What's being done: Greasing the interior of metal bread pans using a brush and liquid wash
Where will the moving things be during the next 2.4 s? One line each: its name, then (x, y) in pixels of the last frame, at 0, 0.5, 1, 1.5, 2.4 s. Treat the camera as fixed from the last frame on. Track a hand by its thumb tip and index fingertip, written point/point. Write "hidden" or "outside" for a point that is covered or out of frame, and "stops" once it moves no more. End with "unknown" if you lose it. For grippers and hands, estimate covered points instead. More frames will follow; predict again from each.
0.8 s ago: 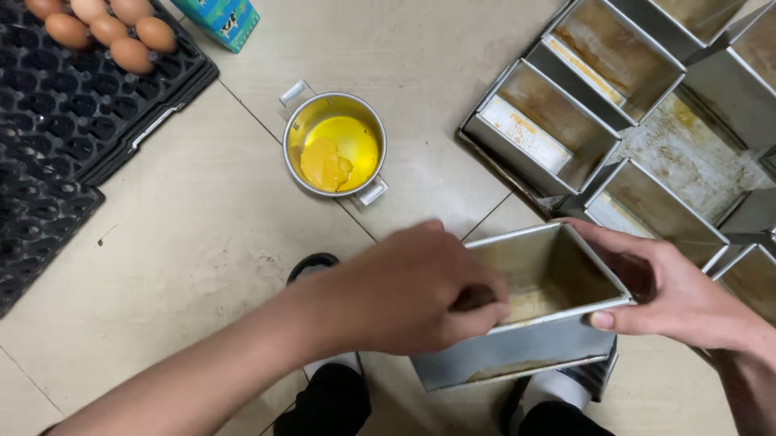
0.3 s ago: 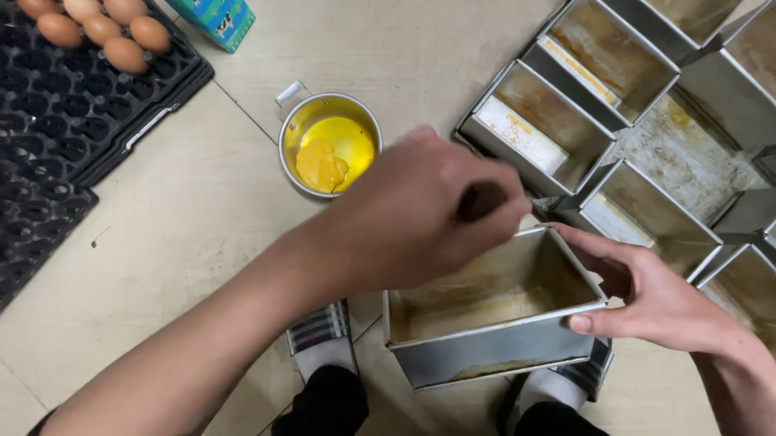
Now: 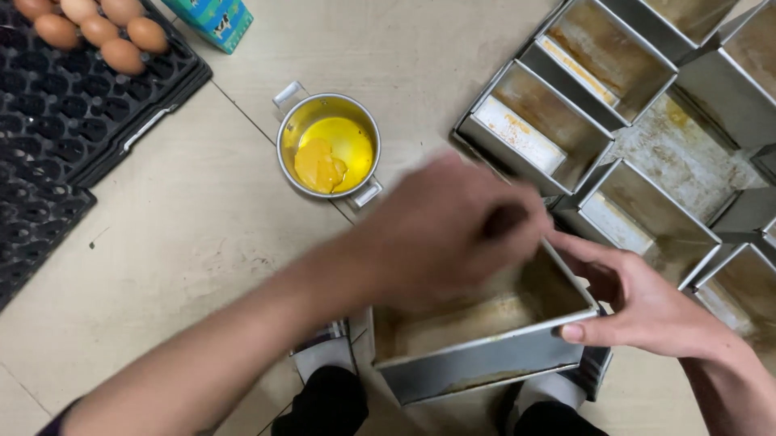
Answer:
metal bread pan: (485, 325) (512, 312) (516, 309) (507, 232) (513, 211)
wooden-handled brush: (504, 220) (460, 302) (463, 308) (366, 161) (317, 183)
left hand: (528, 231)/(526, 252) (455, 327)/(452, 325) (461, 328)/(451, 335) (402, 165)/(408, 161) (367, 161)/(384, 159)
right hand: (569, 337)/(541, 244) (586, 346)/(559, 228) (589, 344)/(559, 229) (563, 298)/(590, 187) (553, 290)/(615, 176)

